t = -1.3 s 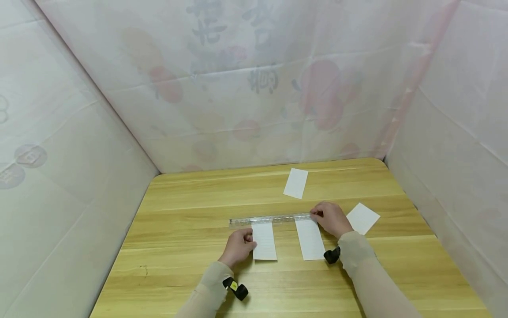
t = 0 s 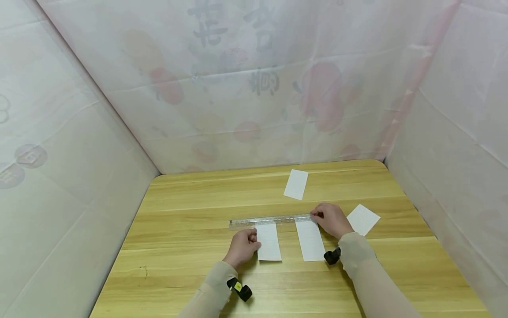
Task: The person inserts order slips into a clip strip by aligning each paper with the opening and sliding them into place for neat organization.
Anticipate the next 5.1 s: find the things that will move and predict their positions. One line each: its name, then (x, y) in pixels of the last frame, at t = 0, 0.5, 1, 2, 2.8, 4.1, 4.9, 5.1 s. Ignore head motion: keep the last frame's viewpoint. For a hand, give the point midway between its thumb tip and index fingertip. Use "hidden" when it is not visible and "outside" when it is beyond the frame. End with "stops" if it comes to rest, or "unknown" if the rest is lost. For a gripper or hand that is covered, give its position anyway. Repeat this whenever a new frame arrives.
white paper order slip: (268, 241) (269, 241) (268, 241) (270, 239) (272, 240) (276, 239) stops
left hand: (266, 239) (266, 238) (265, 236) (266, 236) (269, 236) (272, 235) stops

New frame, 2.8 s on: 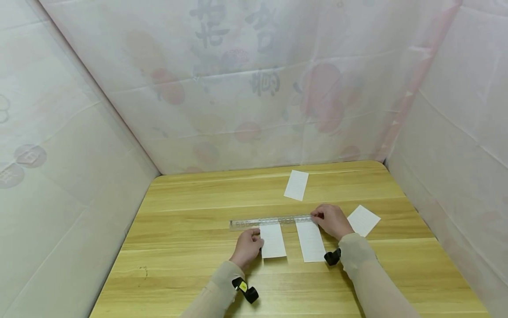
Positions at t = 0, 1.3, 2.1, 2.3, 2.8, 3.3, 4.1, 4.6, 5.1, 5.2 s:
white paper order slip: (272, 240) (276, 240) (279, 240) (279, 240) (280, 239) (281, 240) stops
left hand: (269, 237) (273, 236) (275, 235) (276, 236) (277, 236) (279, 236) (281, 235) (282, 236) (282, 240) (282, 240)

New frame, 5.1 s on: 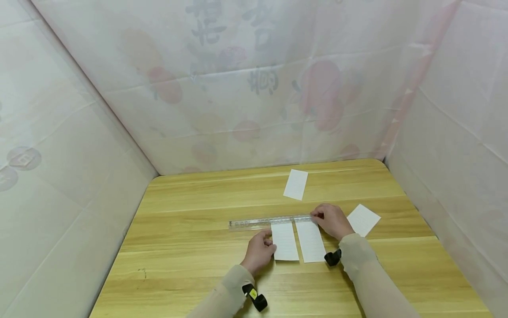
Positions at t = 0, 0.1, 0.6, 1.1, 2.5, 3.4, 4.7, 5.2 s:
left hand: (282, 240) (282, 240) (282, 240) (282, 239) (283, 236) (285, 236) (294, 245) unknown

